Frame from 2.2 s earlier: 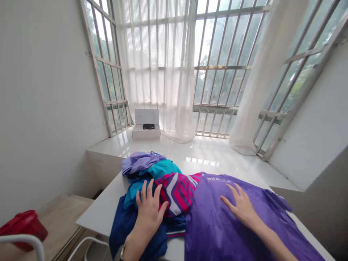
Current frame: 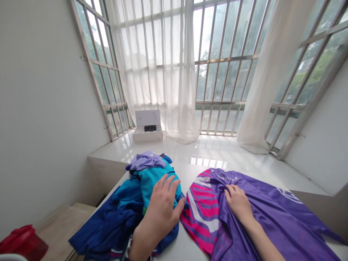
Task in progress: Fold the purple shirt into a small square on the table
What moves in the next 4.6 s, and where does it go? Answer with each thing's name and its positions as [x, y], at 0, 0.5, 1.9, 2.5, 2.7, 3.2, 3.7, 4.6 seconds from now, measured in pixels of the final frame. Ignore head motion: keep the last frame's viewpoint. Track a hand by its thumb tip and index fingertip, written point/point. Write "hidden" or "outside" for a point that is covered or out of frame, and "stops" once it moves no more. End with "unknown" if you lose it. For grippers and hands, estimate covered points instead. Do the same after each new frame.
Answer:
purple shirt with pink striped sleeve: [256, 217] [256, 211] [260, 210] [262, 210] [262, 210] [262, 210] [262, 211] [256, 212]
left hand: [181, 197]/[181, 182] [209, 198]/[199, 188] [198, 177]/[198, 179] [190, 166]/[187, 165] [187, 166]/[183, 165] [189, 169]/[186, 165] unknown
right hand: [227, 190]/[226, 186] [227, 190]/[227, 185] [237, 189]/[243, 185] [237, 190]/[242, 185] [236, 190]/[242, 186] [236, 190]/[242, 186] [236, 190]/[242, 185] [231, 190]/[241, 184]

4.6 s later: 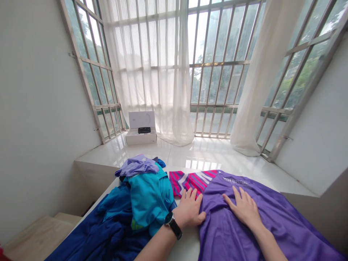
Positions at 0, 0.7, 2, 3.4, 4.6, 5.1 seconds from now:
purple shirt with pink striped sleeve: [250, 217] [252, 232] outside outside [238, 240] [238, 243]
left hand: [207, 214]/[202, 194] [218, 218]/[209, 197] [208, 231]/[204, 214] [181, 168]/[177, 167] [214, 189]/[207, 177] [237, 222]/[225, 201]
right hand: [225, 194]/[234, 187] [231, 217]/[236, 202] [225, 232]/[231, 213] [221, 227]/[227, 210] [247, 198]/[255, 190] [305, 232]/[308, 237]

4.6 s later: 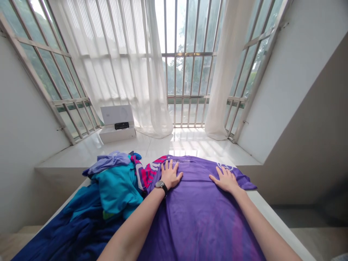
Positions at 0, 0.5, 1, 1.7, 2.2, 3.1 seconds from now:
purple shirt with pink striped sleeve: [201, 209] [201, 211] [195, 215] [198, 215] [195, 219] [189, 225]
left hand: [183, 173]/[179, 163] [197, 195]/[192, 181] [197, 196]/[192, 181] [199, 198]/[194, 183] [200, 199]/[194, 183] [219, 191]/[215, 179]
right hand: [211, 175]/[217, 168] [246, 192]/[249, 195] unknown

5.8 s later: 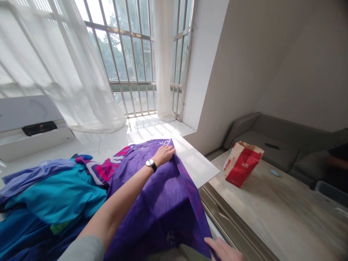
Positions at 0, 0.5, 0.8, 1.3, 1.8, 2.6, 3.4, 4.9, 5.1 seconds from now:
purple shirt with pink striped sleeve: [155, 194] [155, 192] [155, 185] [156, 171] [160, 170] [159, 165] stops
left hand: [172, 154]/[173, 155] [160, 161]/[163, 156] [157, 161]/[158, 161] [155, 159]/[154, 159] [151, 163]/[147, 153] [122, 167]/[121, 158] [115, 162]/[112, 159] [107, 152]/[112, 148] [115, 149]/[118, 143]

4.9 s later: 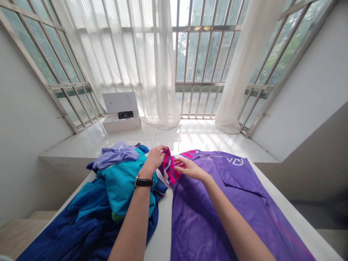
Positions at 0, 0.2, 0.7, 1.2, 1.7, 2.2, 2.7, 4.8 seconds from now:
purple shirt with pink striped sleeve: [226, 203] [225, 202] [227, 206] [225, 209] [225, 205] [225, 205] [226, 200] [225, 224]
left hand: [163, 153]/[168, 150] [171, 154]/[175, 148] [177, 155]/[181, 150] [179, 165]/[180, 160] [183, 158]/[184, 157] [183, 156]/[184, 157] [184, 151]/[185, 152] outside
right hand: [173, 169]/[173, 163] [178, 154]/[172, 159] [194, 155]/[194, 154] [205, 166]/[205, 165] [210, 166]/[215, 166] [213, 165]/[217, 168] [213, 164]/[215, 167] [185, 176]/[183, 175]

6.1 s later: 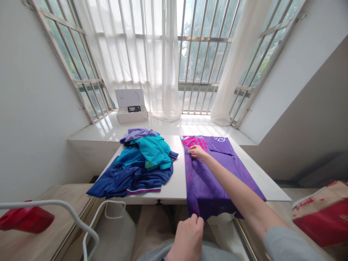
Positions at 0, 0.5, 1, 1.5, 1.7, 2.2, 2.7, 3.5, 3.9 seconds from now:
purple shirt with pink striped sleeve: [216, 176] [214, 174] [216, 175] [215, 171] [215, 171] [215, 169] [213, 171] [211, 175] [205, 175]
left hand: [193, 238]/[202, 230] [200, 236]/[204, 223] [204, 198]/[197, 178] [191, 188]/[195, 181] [191, 187]/[196, 182] [202, 192]/[196, 180] [205, 200]/[196, 180] [201, 149]/[196, 142] [193, 150]/[189, 144]
right hand: [186, 147]/[187, 147] [203, 147]/[204, 148] [205, 139]/[206, 140] [204, 137]/[203, 138] [204, 134]/[203, 135] [200, 145]/[201, 141] [203, 147]/[202, 143] [215, 148]/[216, 144] [208, 148]/[209, 143]

